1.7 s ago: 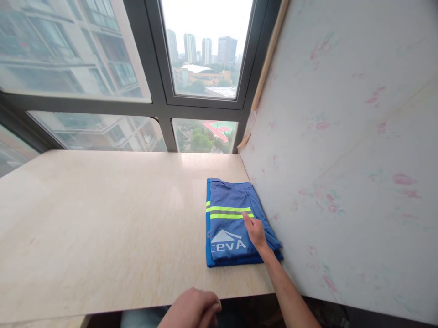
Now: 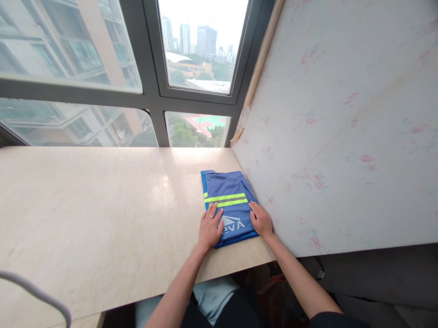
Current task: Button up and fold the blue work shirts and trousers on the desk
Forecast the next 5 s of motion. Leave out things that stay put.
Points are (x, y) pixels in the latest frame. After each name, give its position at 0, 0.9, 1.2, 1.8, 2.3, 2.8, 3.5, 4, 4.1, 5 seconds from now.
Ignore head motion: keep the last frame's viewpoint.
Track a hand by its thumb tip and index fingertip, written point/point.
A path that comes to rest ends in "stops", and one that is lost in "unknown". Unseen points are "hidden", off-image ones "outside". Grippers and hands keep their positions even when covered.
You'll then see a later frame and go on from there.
purple-blue work shirt with reflective stripes: (230, 205) (230, 205) (230, 205) (230, 205) (230, 205) (230, 205) (230, 205) (234, 202) (233, 201) (206, 213)
left hand: (222, 221)/(224, 210) (220, 219)/(222, 210) (201, 217)/(205, 214) (172, 234)/(177, 231) (173, 234)/(177, 231) (174, 235)/(176, 232) (207, 229)/(210, 228) (211, 223)/(212, 219) (209, 221)/(210, 216) (180, 235)/(161, 228)
right hand: (252, 212)/(248, 204) (252, 212)/(248, 204) (249, 209)/(245, 205) (186, 250)/(192, 260) (187, 236)/(187, 246) (193, 237)/(191, 246) (246, 196)/(246, 193) (242, 196)/(240, 194) (236, 198)/(233, 195) (229, 196)/(229, 187)

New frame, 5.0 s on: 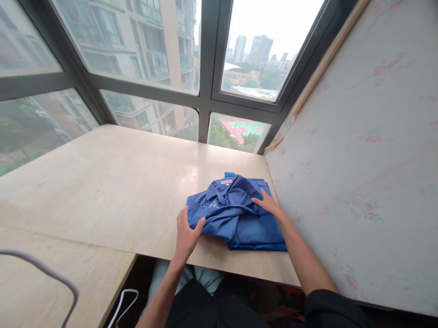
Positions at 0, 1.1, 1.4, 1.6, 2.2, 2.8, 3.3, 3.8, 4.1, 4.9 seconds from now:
purple-blue work shirt with reflective stripes: (227, 208) (191, 192) (185, 213) (188, 213) (193, 210) (195, 211) (220, 202) (209, 205) stops
left hand: (202, 218)/(188, 207) (164, 183)/(170, 183) (148, 221)/(167, 219) (163, 224)/(171, 225) (187, 234)/(183, 217) (200, 240)/(192, 219) (187, 194)/(178, 192) (199, 232)/(194, 219) (214, 234)/(214, 223) (218, 229)/(218, 223)
right hand: (252, 199)/(254, 191) (195, 216)/(191, 216) (185, 252)/(181, 252) (209, 225)/(205, 222) (204, 209)/(201, 211) (209, 197)/(208, 196) (281, 210)/(273, 199) (235, 234)/(233, 221) (218, 239)/(216, 221) (226, 220)/(224, 226)

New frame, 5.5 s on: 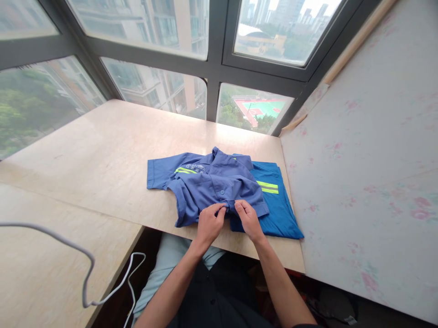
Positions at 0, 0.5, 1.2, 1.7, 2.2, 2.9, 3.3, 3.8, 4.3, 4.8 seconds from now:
left hand: (224, 207)/(229, 205) (226, 208)/(232, 207) (234, 208)/(237, 209) (233, 203)/(235, 205) (219, 198)/(223, 196) (232, 208)/(222, 203) (224, 203)/(224, 199) (219, 201)/(226, 196) (224, 203)/(228, 201) (219, 202)/(223, 202)
right hand: (237, 203)/(232, 207) (237, 200)/(234, 208) (242, 202)/(239, 211) (241, 197)/(238, 205) (252, 192)/(248, 197) (259, 195)/(257, 197) (234, 203)/(233, 193) (228, 199)/(226, 200) (231, 201)/(229, 201) (225, 202)/(226, 206)

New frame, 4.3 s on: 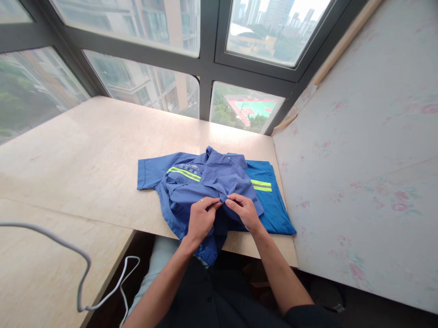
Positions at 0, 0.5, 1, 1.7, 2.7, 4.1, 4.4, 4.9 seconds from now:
purple-blue work shirt with reflective stripes: (203, 189) (202, 188) (202, 189) (202, 191) (202, 192) (203, 201) (203, 205) (204, 207)
left hand: (219, 203)/(223, 201) (214, 202)/(218, 202) (208, 204)/(213, 203) (191, 201)/(195, 203) (209, 205)/(210, 208) (215, 219)/(216, 213) (212, 219)/(216, 215) (232, 231)/(238, 234)
right hand: (226, 201)/(224, 200) (220, 202)/(221, 206) (215, 201)/(217, 207) (236, 193)/(237, 199) (248, 206)/(248, 211) (222, 215)/(218, 216) (219, 219)/(218, 220) (230, 212)/(228, 212)

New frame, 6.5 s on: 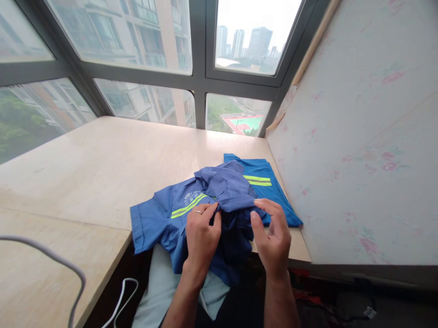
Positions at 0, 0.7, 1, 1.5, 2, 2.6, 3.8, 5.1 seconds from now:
purple-blue work shirt with reflective stripes: (203, 204) (205, 209) (205, 209) (206, 210) (204, 210) (202, 212) (210, 221) (214, 223)
left hand: (217, 211)/(221, 204) (228, 205)/(235, 204) (229, 205)/(233, 205) (240, 212)/(238, 205) (232, 212)/(236, 209) (224, 214)/(229, 211) (185, 205)/(187, 202) (204, 205)/(211, 199)
right hand: (253, 214)/(252, 204) (241, 205)/(238, 211) (242, 205)/(238, 210) (243, 204)/(239, 208) (240, 205)/(236, 209) (235, 207)/(231, 212) (257, 203)/(252, 207) (254, 204)/(253, 206)

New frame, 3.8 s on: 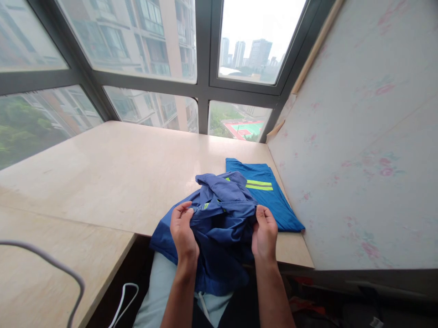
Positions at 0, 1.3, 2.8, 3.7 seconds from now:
left hand: (190, 207)/(191, 204) (208, 207)/(215, 202) (225, 211)/(229, 208) (222, 211)/(227, 213)
right hand: (259, 206)/(254, 211) (257, 207)/(256, 210) (236, 213)/(233, 214) (231, 210)/(228, 212)

